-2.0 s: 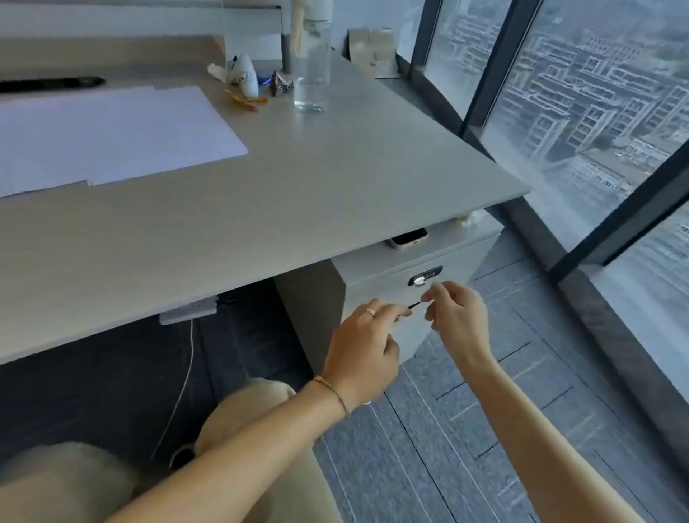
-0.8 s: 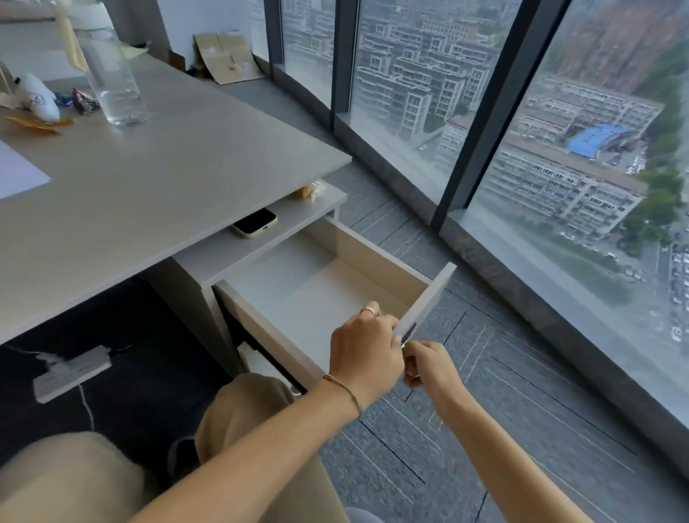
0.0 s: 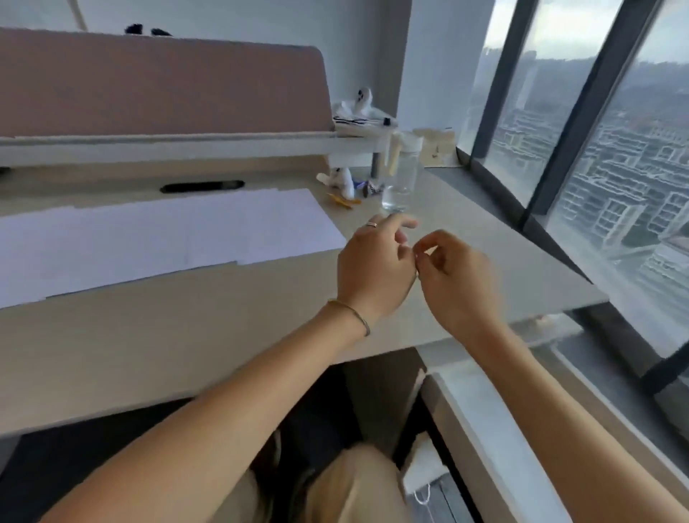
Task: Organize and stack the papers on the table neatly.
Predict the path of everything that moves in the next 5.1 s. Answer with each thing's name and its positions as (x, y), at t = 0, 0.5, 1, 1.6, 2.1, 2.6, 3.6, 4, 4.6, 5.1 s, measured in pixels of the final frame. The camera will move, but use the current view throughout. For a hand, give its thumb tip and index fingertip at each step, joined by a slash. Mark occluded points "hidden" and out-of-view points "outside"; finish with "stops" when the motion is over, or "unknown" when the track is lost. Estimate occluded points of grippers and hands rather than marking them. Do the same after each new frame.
stack of white paper sheets: (162, 237) (162, 237) (203, 231) (225, 230) (226, 221) (216, 220) (158, 218) (157, 255) (155, 257) (177, 241)
left hand: (401, 245)/(416, 222) (210, 238)/(200, 226) (218, 246)/(204, 227) (205, 238)/(197, 226) (201, 237)/(203, 225) (179, 246)/(186, 231) (50, 235)/(64, 218) (111, 247)/(93, 235) (106, 249)/(87, 230) (95, 241)/(82, 228)
right hand: (423, 253)/(412, 249) (297, 230)/(300, 213) (275, 219)/(291, 203) (273, 222)/(282, 207) (242, 187)/(256, 203) (259, 184)/(253, 199) (188, 180)/(181, 177) (169, 222)/(187, 199) (173, 200)/(184, 205) (206, 210)/(210, 214)

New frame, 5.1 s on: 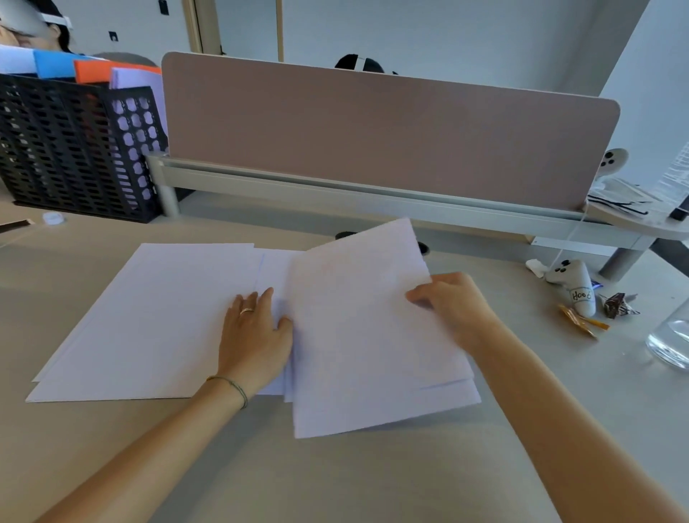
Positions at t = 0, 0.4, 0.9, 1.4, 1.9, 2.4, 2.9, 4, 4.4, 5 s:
stack of white paper sheets: (366, 334) (374, 335) (375, 331) (380, 274) (225, 302) (208, 245) (238, 307) (261, 338) (300, 373) (287, 372)
left hand: (281, 313)/(269, 287) (332, 326)/(316, 299) (330, 326)/(317, 299) (197, 317)/(195, 299) (90, 301)/(112, 298) (71, 308)/(79, 305) (11, 244)/(62, 270) (227, 314)/(196, 290) (275, 344)/(252, 315) (209, 311)/(211, 293)
right hand: (411, 305)/(413, 309) (405, 311)/(414, 302) (426, 307)/(422, 312) (382, 216)/(376, 217) (271, 293)/(268, 279) (271, 232)/(264, 215) (322, 292)/(312, 274) (309, 297)/(320, 275) (320, 289)/(323, 318) (349, 201)/(362, 212)

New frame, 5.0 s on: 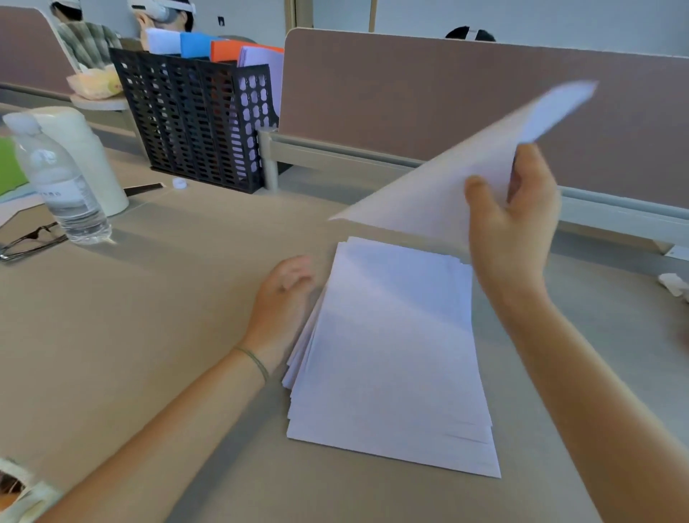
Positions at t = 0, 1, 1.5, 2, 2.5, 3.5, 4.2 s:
stack of white paper sheets: (388, 350) (397, 354) (406, 353) (414, 360) (412, 360) (421, 354) (515, 226)
left hand: (314, 281)/(314, 264) (363, 295)/(359, 272) (345, 272)/(348, 267) (357, 270)/(358, 274) (369, 268)/(363, 277) (393, 272)/(377, 229) (426, 197)/(451, 151)
right hand: (482, 184)/(497, 197) (434, 312)/(449, 351) (460, 329)/(463, 308) (482, 333)/(477, 314) (487, 330)/(480, 309) (503, 334)/(494, 328) (599, 251)/(605, 219)

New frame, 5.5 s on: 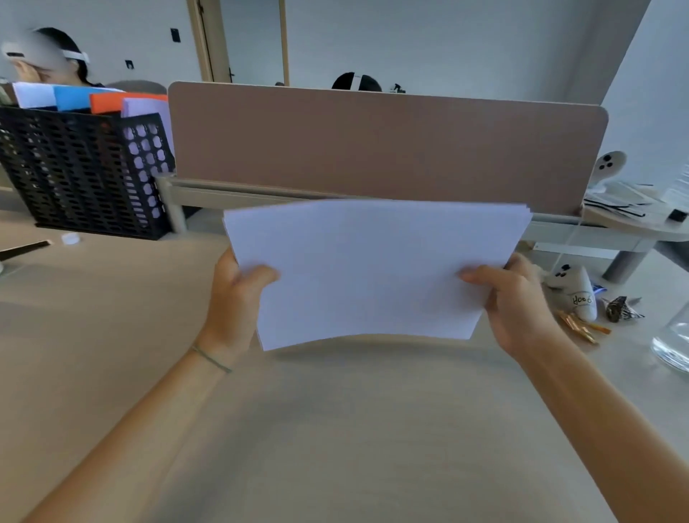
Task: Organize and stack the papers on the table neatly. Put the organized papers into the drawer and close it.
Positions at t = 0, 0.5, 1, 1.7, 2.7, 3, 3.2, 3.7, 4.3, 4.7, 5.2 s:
stack of white paper sheets: (375, 270) (409, 237) (406, 251) (504, 238) hidden hidden hidden hidden hidden hidden hidden
left hand: (280, 273)/(288, 251) (286, 257)/(296, 225) (350, 234)/(362, 222) (410, 271)/(414, 232) unknown
right hand: (461, 282)/(458, 262) (492, 200)/(476, 170) (498, 186)/(507, 166) (625, 279)/(635, 240) unknown

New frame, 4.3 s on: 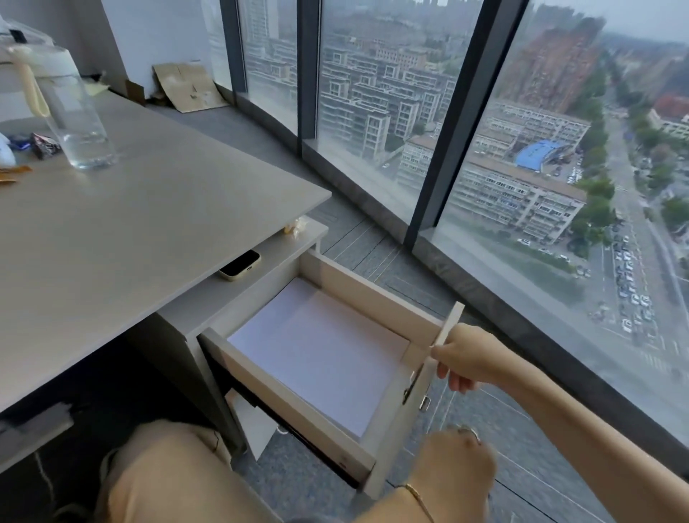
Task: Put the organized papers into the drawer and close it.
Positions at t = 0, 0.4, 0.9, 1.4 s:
light wooden drawer with lock: (344, 367) (308, 339) (252, 297) (218, 273)
left hand: outside/(456, 504) (390, 421)/(386, 395) (291, 359)/(287, 347) (266, 315)/(269, 322)
right hand: (442, 354)/(450, 381) (389, 337)/(391, 355) (286, 323)/(288, 304) (269, 298)/(263, 302)

